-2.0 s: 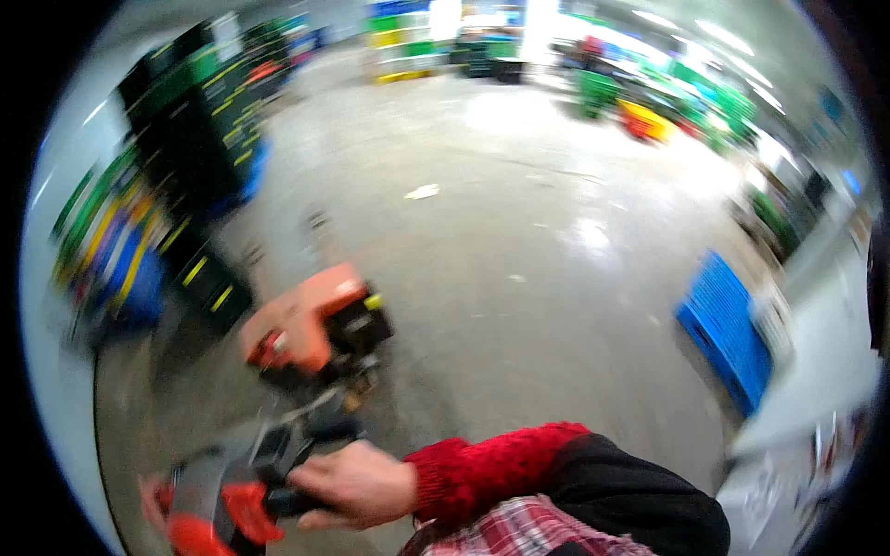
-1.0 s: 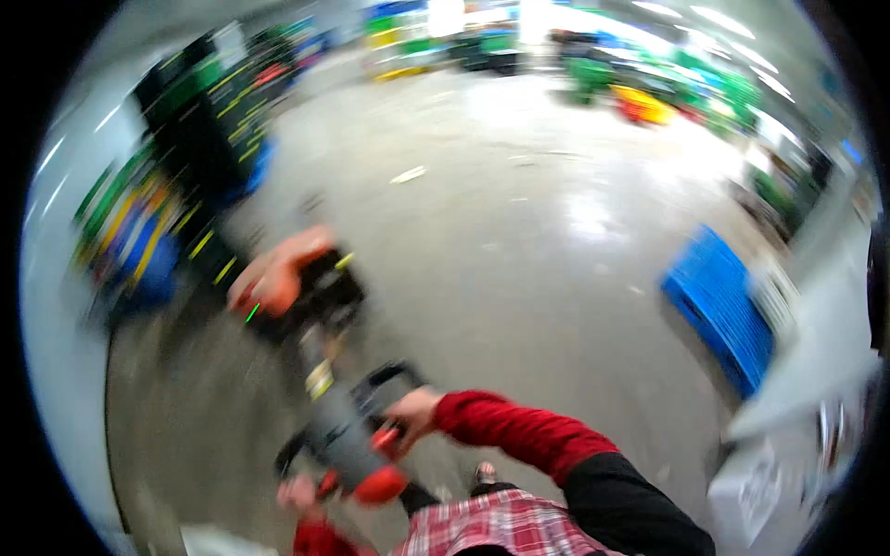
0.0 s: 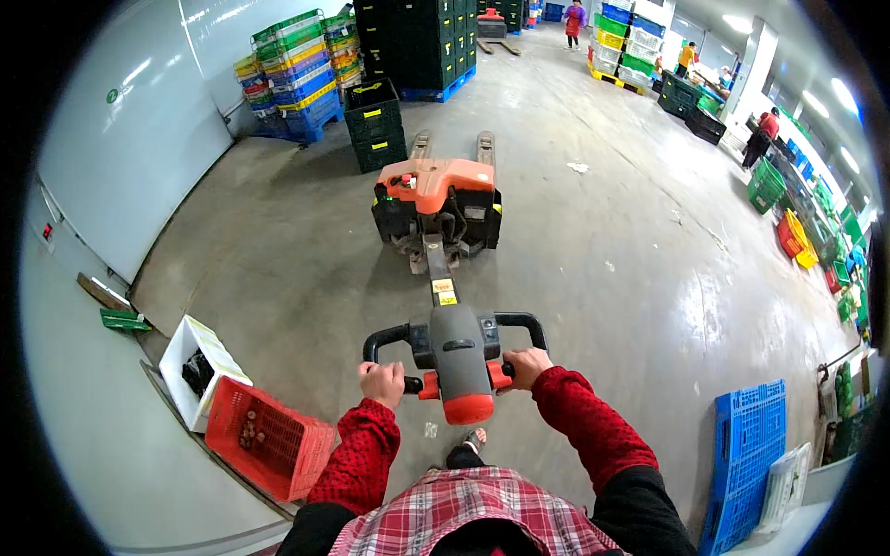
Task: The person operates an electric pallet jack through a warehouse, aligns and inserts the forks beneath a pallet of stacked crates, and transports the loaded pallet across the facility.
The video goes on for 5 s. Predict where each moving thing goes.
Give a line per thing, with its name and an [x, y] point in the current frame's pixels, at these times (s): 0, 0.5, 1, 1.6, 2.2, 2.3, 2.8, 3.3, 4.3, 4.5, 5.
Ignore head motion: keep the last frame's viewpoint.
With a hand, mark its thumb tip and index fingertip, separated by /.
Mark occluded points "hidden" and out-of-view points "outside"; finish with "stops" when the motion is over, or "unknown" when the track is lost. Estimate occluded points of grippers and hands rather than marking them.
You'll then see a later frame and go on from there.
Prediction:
orange electric pallet jack: [435, 202] [446, 214] [449, 232] [445, 239] [474, 231] [477, 233] [472, 219] [446, 203] [387, 149] [390, 145] [349, 105]
left hand: [398, 363]/[396, 373] [386, 380]/[385, 392] [355, 405]/[353, 423] [414, 407]/[402, 419] [505, 416]/[485, 419] [528, 415]/[504, 421] [556, 392]/[554, 384] [486, 355]/[477, 361] [315, 254]/[315, 281] [303, 248]/[303, 275] [246, 163]/[245, 183]
right hand: [500, 393]/[511, 366] [512, 424]/[527, 392] [498, 467]/[515, 430] [532, 421]/[555, 404] [592, 363]/[600, 358] [606, 355]/[613, 351] [617, 309]/[620, 307] [556, 278]/[558, 284] [408, 211]/[439, 231] [398, 203]/[430, 228] [311, 137]/[336, 163]

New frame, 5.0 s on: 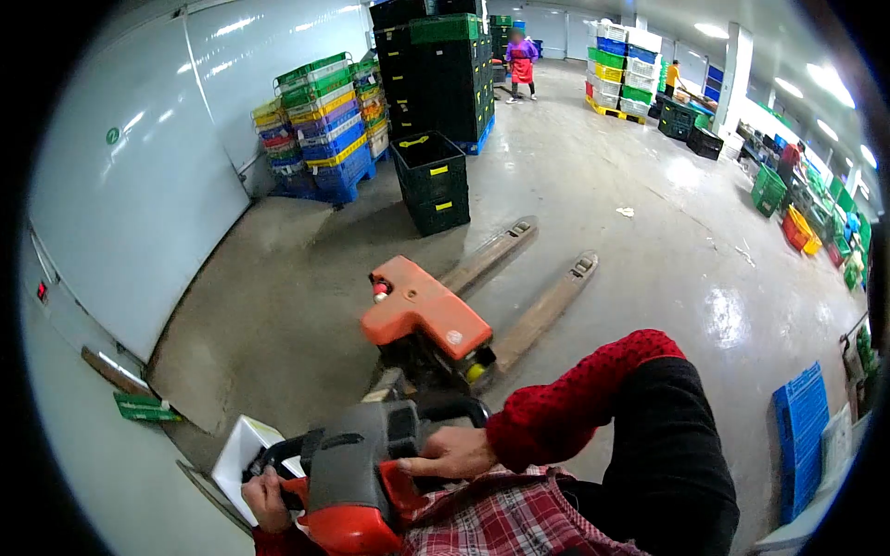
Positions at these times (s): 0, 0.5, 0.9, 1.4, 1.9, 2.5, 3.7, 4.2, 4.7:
orange electric pallet jack: [421, 324] [377, 283] [394, 235] [420, 185] [443, 198] [484, 203] [601, 145] [607, 132] [580, 121]
left hand: [270, 466]/[284, 487] [240, 373]/[245, 397] [254, 290]/[257, 312] [320, 202]/[318, 218] [358, 189]/[355, 203] [340, 162]/[343, 173] [512, 115]/[507, 129] [520, 105]/[517, 117] [512, 111]/[509, 116]
right hand: [401, 465]/[453, 475] [338, 403]/[380, 436] [316, 318]/[344, 365] [356, 228]/[362, 260] [382, 219]/[391, 246] [357, 189]/[352, 224] [516, 135]/[511, 162] [521, 126]/[517, 150] [513, 136]/[511, 148]

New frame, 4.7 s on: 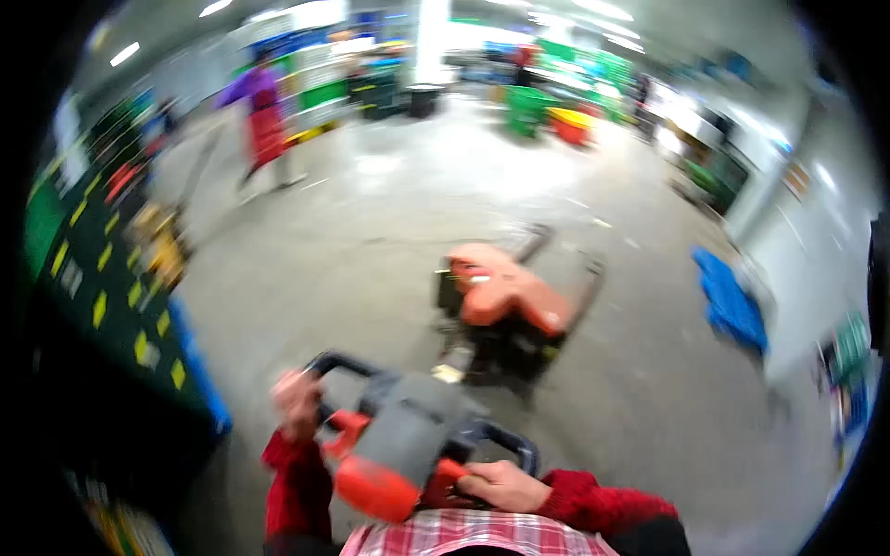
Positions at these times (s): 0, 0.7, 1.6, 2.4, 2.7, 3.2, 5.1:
orange electric pallet jack: [503, 306] [475, 312] [531, 317] [504, 312] [495, 333] [453, 413] hidden
left hand: [312, 381]/[314, 395] [304, 393]/[308, 404] [331, 394]/[332, 409] [335, 411]/[331, 424] [313, 424]/[309, 442] [270, 468]/[275, 482] unknown
right hand: [462, 483]/[459, 484] [451, 495]/[460, 494] [434, 504]/[452, 484] [427, 514]/[449, 494] [416, 541]/[440, 520] outside unknown

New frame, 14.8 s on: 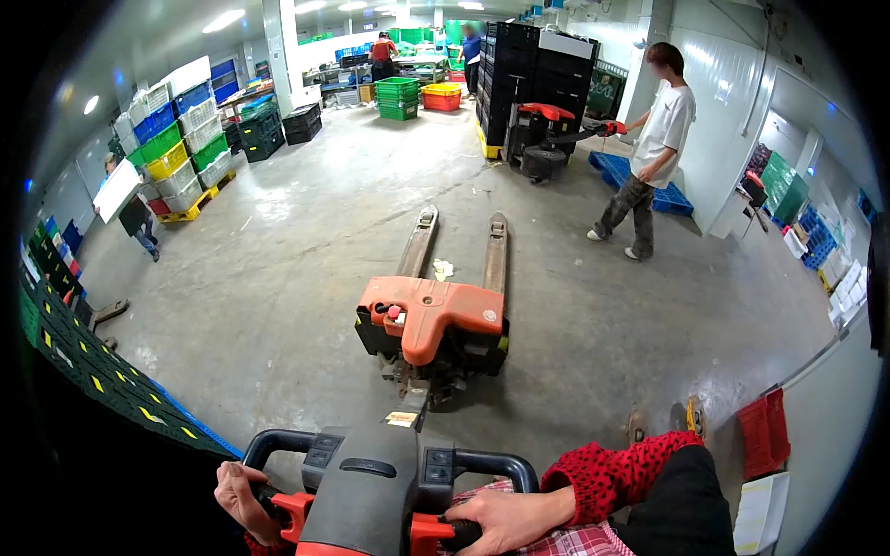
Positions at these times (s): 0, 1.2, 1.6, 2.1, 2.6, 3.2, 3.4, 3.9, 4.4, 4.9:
orange electric pallet jack: [430, 322] [382, 333] [354, 343] [336, 314] [323, 310] stops
left hand: [237, 466]/[262, 479] [190, 394]/[214, 420] [173, 362]/[196, 388] [174, 316]/[191, 338] [168, 312]/[184, 336] [167, 322]/[183, 347] stops
right hand: outside/[454, 536] [320, 537]/[337, 519] [253, 482]/[280, 510] [208, 412]/[236, 448] [204, 402]/[222, 445] [208, 421]/[230, 458] stops

